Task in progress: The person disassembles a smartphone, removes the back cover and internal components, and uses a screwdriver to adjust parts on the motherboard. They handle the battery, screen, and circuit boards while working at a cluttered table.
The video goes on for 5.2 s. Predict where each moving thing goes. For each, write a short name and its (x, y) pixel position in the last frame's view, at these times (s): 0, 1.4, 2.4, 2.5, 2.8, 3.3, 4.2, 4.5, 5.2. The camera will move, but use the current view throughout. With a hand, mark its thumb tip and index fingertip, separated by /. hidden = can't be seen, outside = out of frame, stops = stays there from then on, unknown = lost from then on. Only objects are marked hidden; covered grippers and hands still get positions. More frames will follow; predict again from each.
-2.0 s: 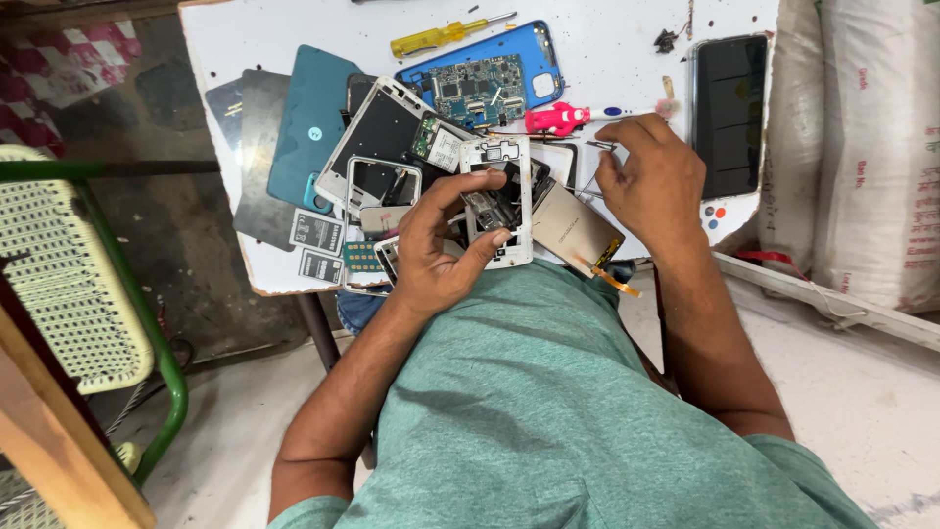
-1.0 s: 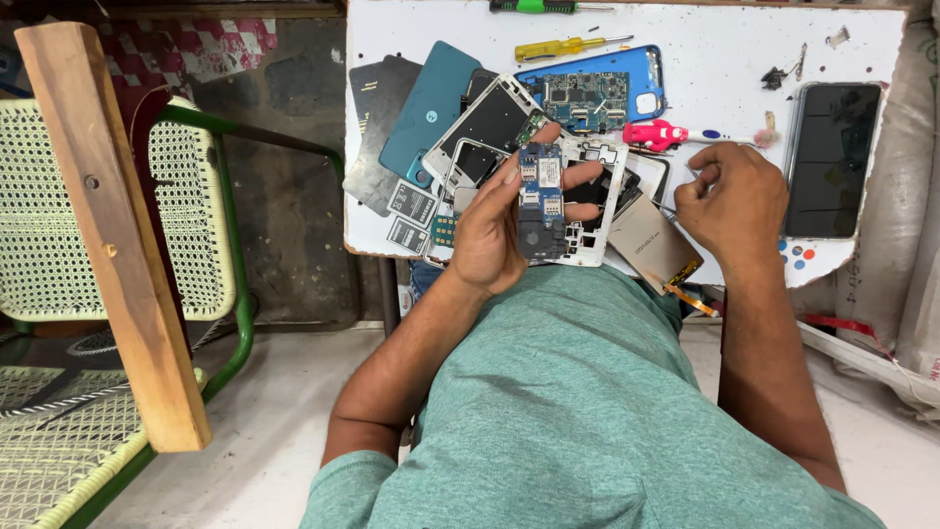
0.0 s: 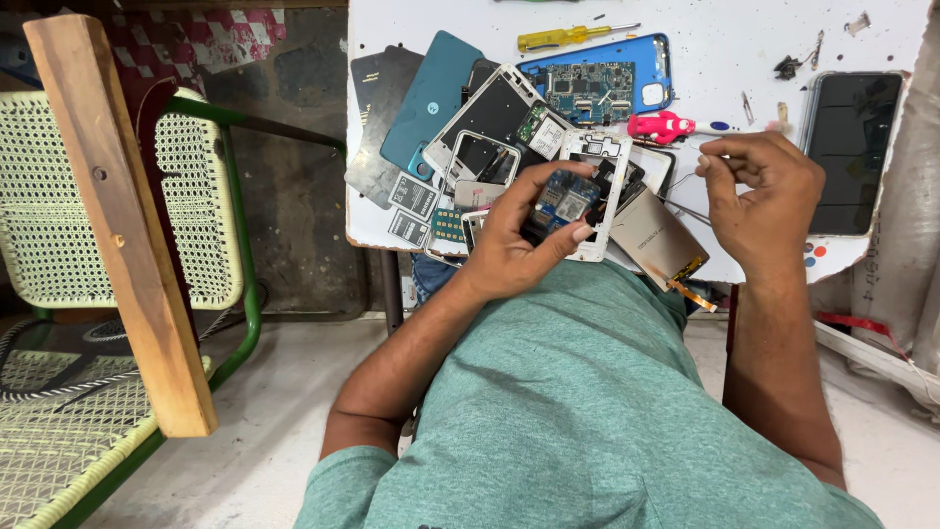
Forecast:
small blue phone motherboard: (566, 203) (578, 203) (579, 207) (580, 208) (578, 207) (568, 205) (571, 211) (573, 211) (579, 221)
thin metal blade tool: (690, 175) (616, 216) (655, 205) (653, 205) (632, 201) (624, 189) (605, 205) (605, 206) (613, 207)
left hand: (584, 230)/(579, 172) (595, 229)/(592, 168) (591, 216)/(590, 198) (591, 214)/(591, 198) (584, 208)/(587, 191) (568, 200)/(587, 180) (573, 207)/(595, 199) (575, 208)/(594, 200) (590, 234)/(589, 225)
right hand: (714, 155)/(708, 154) (634, 209)/(635, 200) (674, 211)/(665, 202) (672, 211)/(663, 199) (647, 201)/(656, 188) (628, 191)/(640, 177) (605, 212)/(619, 197) (605, 212)/(618, 199) (621, 214)/(617, 224)

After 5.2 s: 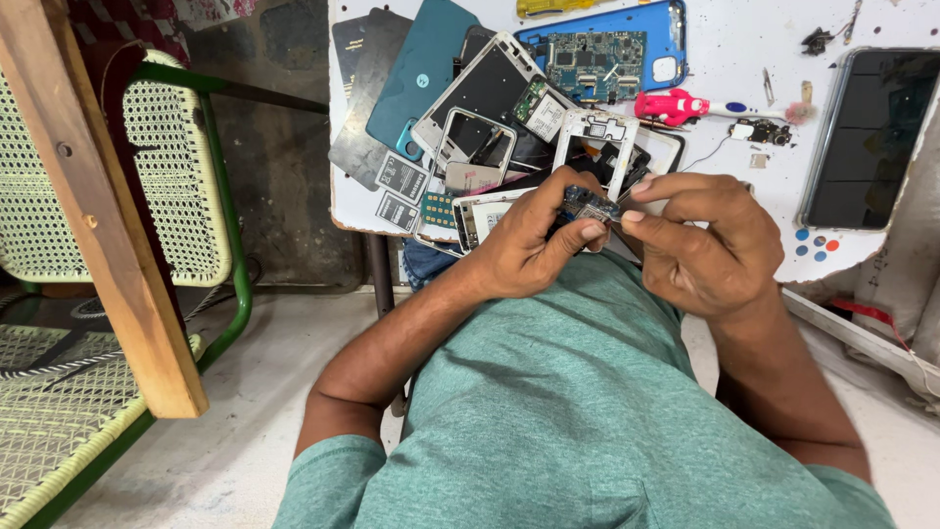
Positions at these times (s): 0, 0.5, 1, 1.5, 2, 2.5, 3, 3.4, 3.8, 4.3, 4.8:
small blue phone motherboard: (587, 210) (592, 212) (597, 207) (602, 206) (599, 204) (592, 213) (581, 216) (579, 209) (575, 200) (569, 201) (589, 205)
thin metal blade tool: (626, 195) (623, 207) hidden hidden hidden (635, 199) (633, 199) (642, 173) (666, 160) (696, 166) (665, 173)
left hand: (599, 225)/(598, 214) (603, 226)/(611, 212) (611, 224)/(609, 206) (619, 222)/(613, 201) (615, 221)/(612, 206) (597, 208)/(615, 207) (580, 194)/(596, 202) (576, 179)/(598, 189) (577, 170)/(596, 173) (572, 170)/(594, 172) (594, 186)/(618, 177)
right hand: (634, 203)/(630, 215) (632, 210)/(632, 215) (644, 203)/(644, 210) (642, 196)/(648, 210) (628, 200)/(637, 208) (651, 196)/(671, 188) (639, 201)/(655, 187) (646, 175)/(647, 167) (665, 161)/(672, 155) (694, 169)/(693, 156) (665, 177)/(691, 161)

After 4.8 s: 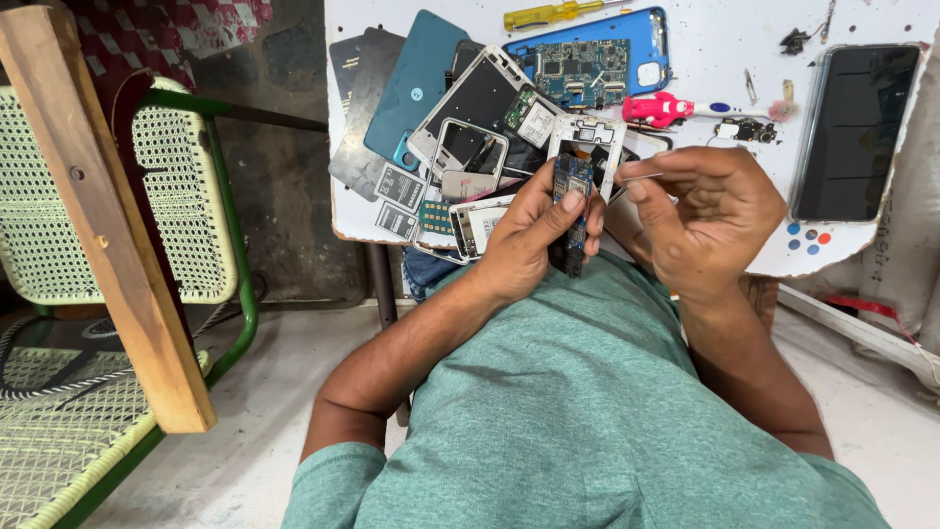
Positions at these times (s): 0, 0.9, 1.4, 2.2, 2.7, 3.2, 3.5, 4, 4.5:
small blue phone motherboard: (571, 210) (573, 210) (573, 212) (576, 218) (574, 218) (578, 217) stops
thin metal blade tool: (640, 176) (609, 188) (607, 190) (607, 211) (603, 211) (610, 214) (626, 231) (614, 237) (612, 238)
left hand: (574, 191)/(598, 182) (579, 197)/(602, 181) (580, 197)/(604, 182) (580, 206)/(602, 202) (580, 210)/(602, 203) (588, 219)/(604, 207) (597, 232)/(600, 228) stops
right hand: (641, 180)/(664, 164) (620, 184)/(640, 171) (621, 187)/(640, 175) (617, 209)/(631, 208) (613, 214)/(637, 216) (624, 214)/(640, 213) (625, 220)/(647, 224) (612, 226)/(630, 238) (601, 232)/(622, 242)

